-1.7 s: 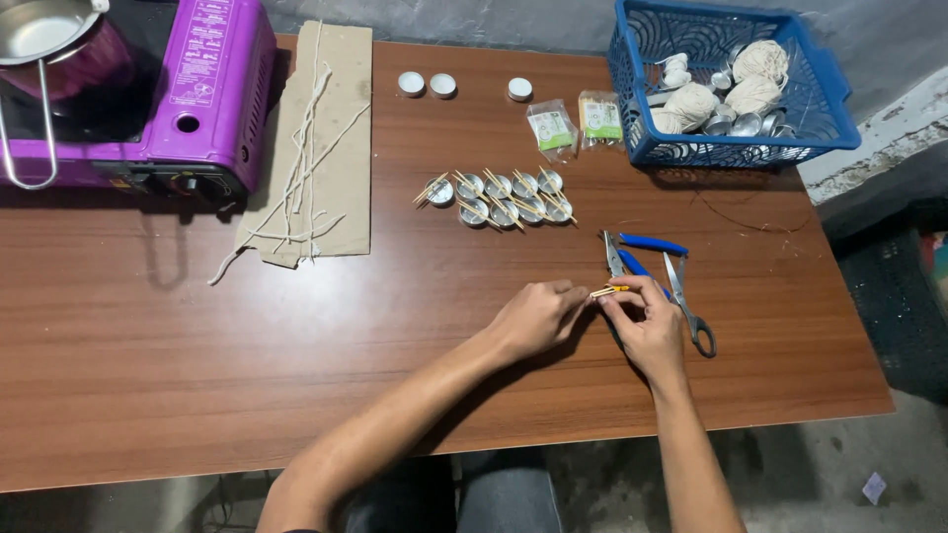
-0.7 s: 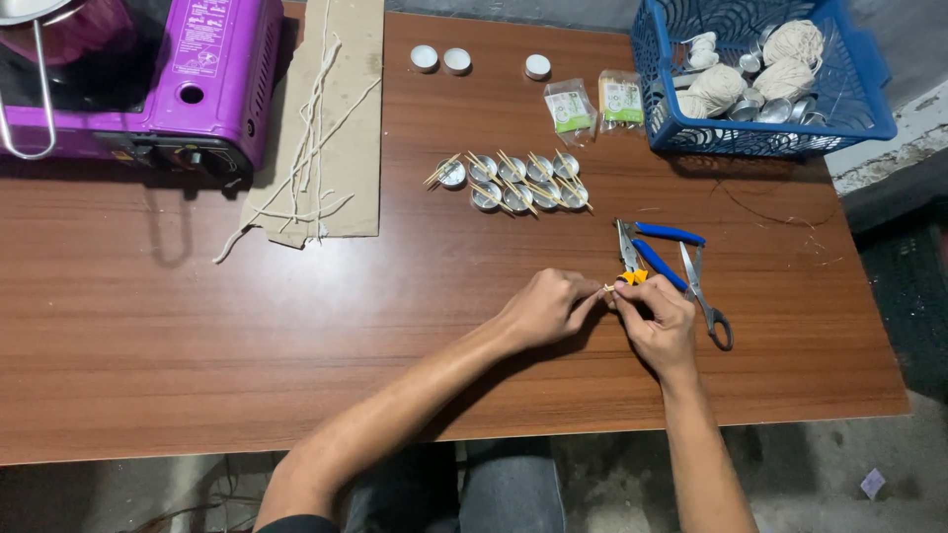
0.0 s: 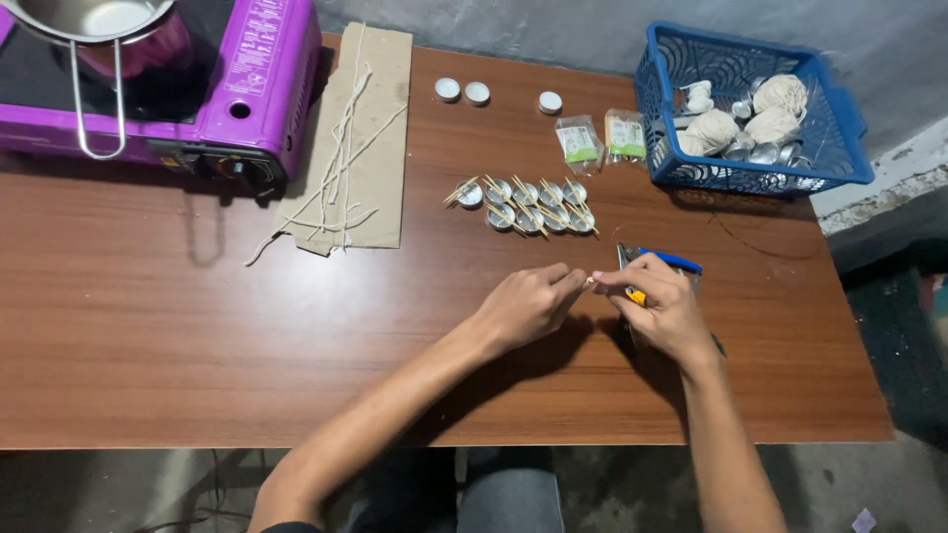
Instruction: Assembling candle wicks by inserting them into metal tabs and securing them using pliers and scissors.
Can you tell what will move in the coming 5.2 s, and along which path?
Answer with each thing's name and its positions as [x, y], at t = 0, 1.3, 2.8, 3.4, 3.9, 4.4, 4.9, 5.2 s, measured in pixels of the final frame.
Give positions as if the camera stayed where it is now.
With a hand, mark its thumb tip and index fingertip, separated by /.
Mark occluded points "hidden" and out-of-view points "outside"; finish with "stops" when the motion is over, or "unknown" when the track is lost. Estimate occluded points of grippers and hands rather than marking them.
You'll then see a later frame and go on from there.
pair of toothpicks with wick: [591, 281] [534, 289] [527, 291] [533, 290] [533, 287] [533, 285] [526, 281] [523, 278]
left hand: [575, 290]/[581, 283] [510, 302]/[520, 290] [515, 303]/[527, 297] [513, 302]/[524, 286] [508, 306]/[521, 287] [507, 299]/[523, 281] [503, 296]/[516, 280] [500, 292]/[512, 280]
right hand: [606, 291]/[600, 280] [525, 299]/[523, 281] [531, 294]/[527, 287] [533, 288]/[530, 281] [530, 286]/[526, 280] [533, 284]/[530, 277] [533, 298]/[527, 273] [533, 298]/[531, 274]

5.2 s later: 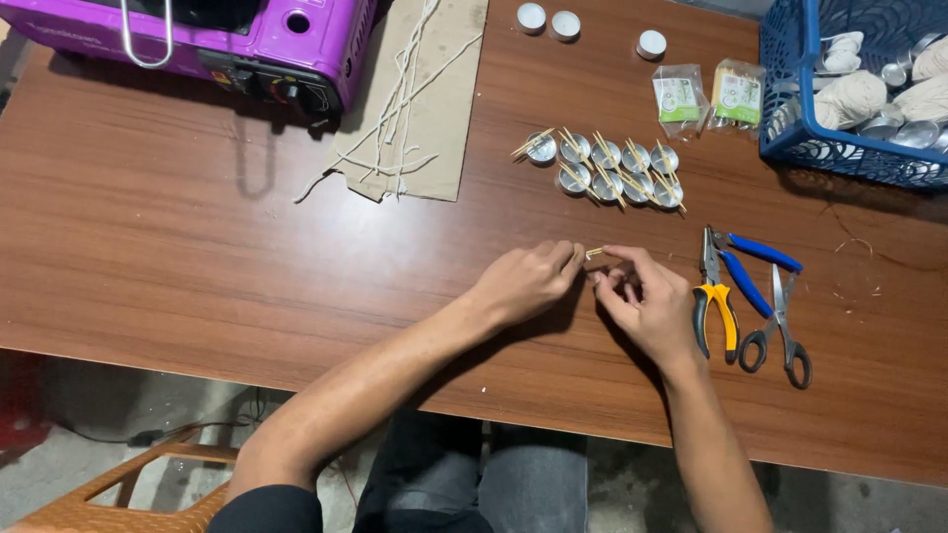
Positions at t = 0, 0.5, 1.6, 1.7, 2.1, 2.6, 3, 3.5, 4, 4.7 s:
pair of toothpicks with wick: [591, 253] [594, 270] [598, 267] [598, 263] [592, 261] [600, 300] [611, 312] [616, 318] [631, 350] [628, 342]
left hand: [561, 266]/[576, 253] [569, 272]/[578, 271] [575, 283]/[592, 263] [571, 275]/[587, 263] [565, 275]/[580, 260] [570, 296]/[591, 293] [585, 306]/[591, 307] [590, 309]/[599, 309] [602, 343]/[614, 333] [598, 336]/[612, 327]
right hand: [599, 278]/[601, 251] [605, 268]/[601, 264] [588, 287]/[585, 284] [589, 285]/[587, 282] [596, 288]/[589, 285] [614, 284]/[609, 284] [616, 299]/[610, 302] [693, 314]/[693, 289] [762, 236]/[749, 221] [742, 252]/[758, 231]

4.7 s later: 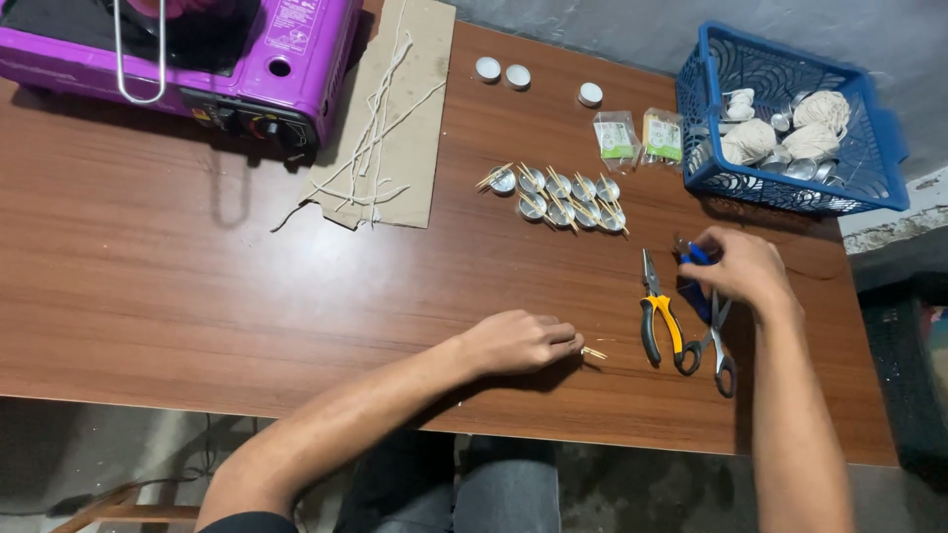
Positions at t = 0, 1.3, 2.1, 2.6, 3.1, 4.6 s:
pair of toothpicks with wick: [591, 352] [583, 330] [582, 335] [575, 322] stops
blue-handled wire cutters: [695, 269] [629, 338] [623, 330] [612, 327] [616, 319] [707, 299]
left hand: [564, 349]/[576, 340] [550, 330]/[569, 319] [552, 330]/[569, 321] [547, 319]/[565, 315] [545, 322]/[567, 314] [552, 325]/[558, 315]
right hand: [680, 269]/[691, 251] [620, 346]/[614, 335] [617, 341]/[607, 335] [602, 333]/[588, 320] [604, 326]/[594, 314] [684, 254]/[689, 219]

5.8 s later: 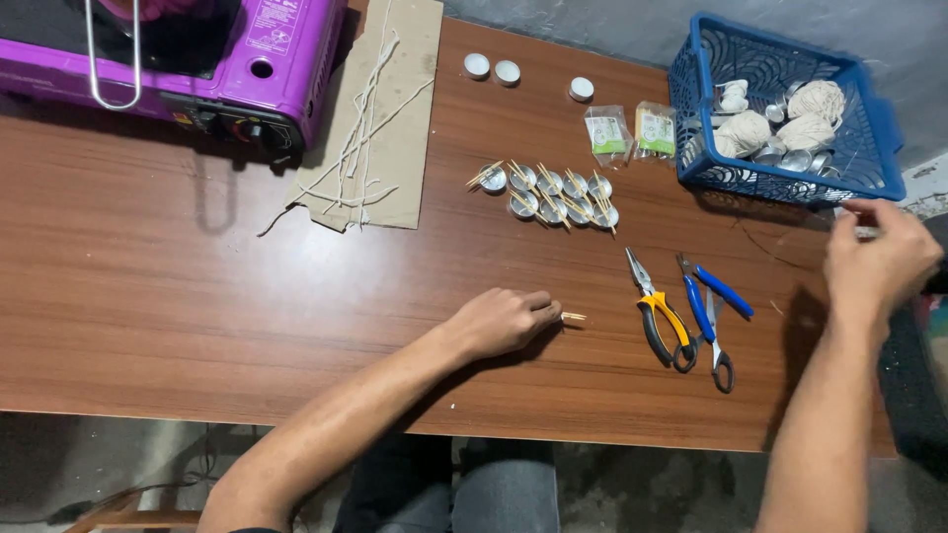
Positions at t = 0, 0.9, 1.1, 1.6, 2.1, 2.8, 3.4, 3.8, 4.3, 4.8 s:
pair of toothpicks with wick: [570, 317] [557, 298] [545, 290] [540, 288] [538, 284] [539, 286] [532, 278] [528, 286] [507, 283] [490, 280]
yellow and black needle-nose pliers: [649, 290] [649, 290] [649, 290] [649, 290] [649, 290] [649, 290] [649, 290] [648, 293] [639, 277] [556, 288]
left hand: [549, 321]/[551, 310] [528, 300]/[545, 291] [522, 292]/[538, 284] [518, 293]/[530, 286] [511, 287]/[527, 278] [515, 291]/[529, 280] [513, 291]/[520, 285] [510, 293]/[516, 292] [489, 292]/[494, 290] [472, 291]/[473, 286]
right hand: [857, 212]/[847, 205] [572, 300]/[572, 287] [553, 297]/[552, 289] [546, 288]/[545, 283] [544, 284]/[545, 279] [546, 291]/[543, 290] [617, 286]/[639, 278] [637, 307]/[664, 319] [648, 287]/[635, 331] [549, 311]/[577, 307]

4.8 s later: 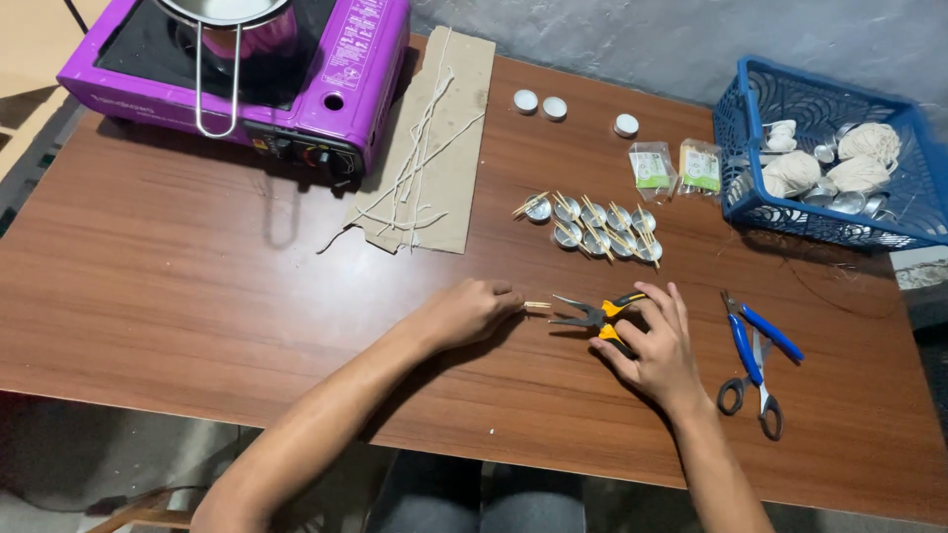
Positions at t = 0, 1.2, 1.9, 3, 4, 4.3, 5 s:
pair of toothpicks with wick: [533, 305] [542, 319] [543, 320] [543, 323] stops
left hand: [516, 315]/[516, 310] [522, 324]/[531, 316] [524, 322]/[532, 318] [525, 328]/[533, 319] [532, 340]/[518, 337] [527, 339]/[522, 337] [534, 332]/[526, 338]
right hand: [590, 340]/[619, 338] [592, 348]/[618, 349] [591, 347]/[617, 348] [588, 347]/[606, 308] [595, 347]/[609, 320] [594, 346]/[611, 320] [599, 342]/[624, 348]

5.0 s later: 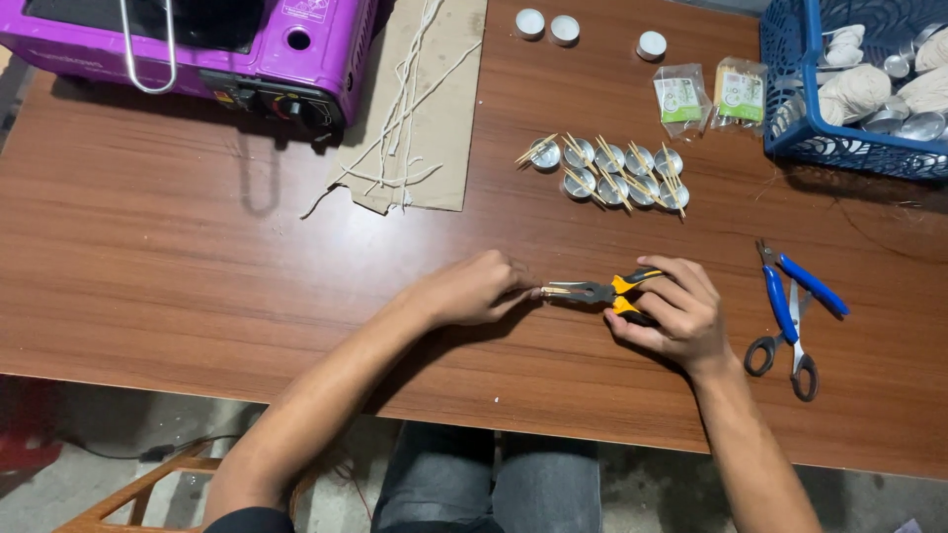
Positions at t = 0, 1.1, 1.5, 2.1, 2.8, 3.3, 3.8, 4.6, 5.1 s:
left hand: [537, 298]/[528, 303] [538, 300]/[537, 303] [538, 301]/[538, 303] [535, 305]/[530, 308] [533, 305]/[537, 303] [536, 303]/[544, 297] stops
right hand: [610, 305]/[638, 311] [609, 306]/[636, 314] [611, 307]/[639, 316] [606, 313]/[621, 283] [602, 315]/[624, 283] [603, 309]/[637, 310] [606, 307]/[637, 315] [606, 308]/[638, 315] [600, 312]/[624, 281]

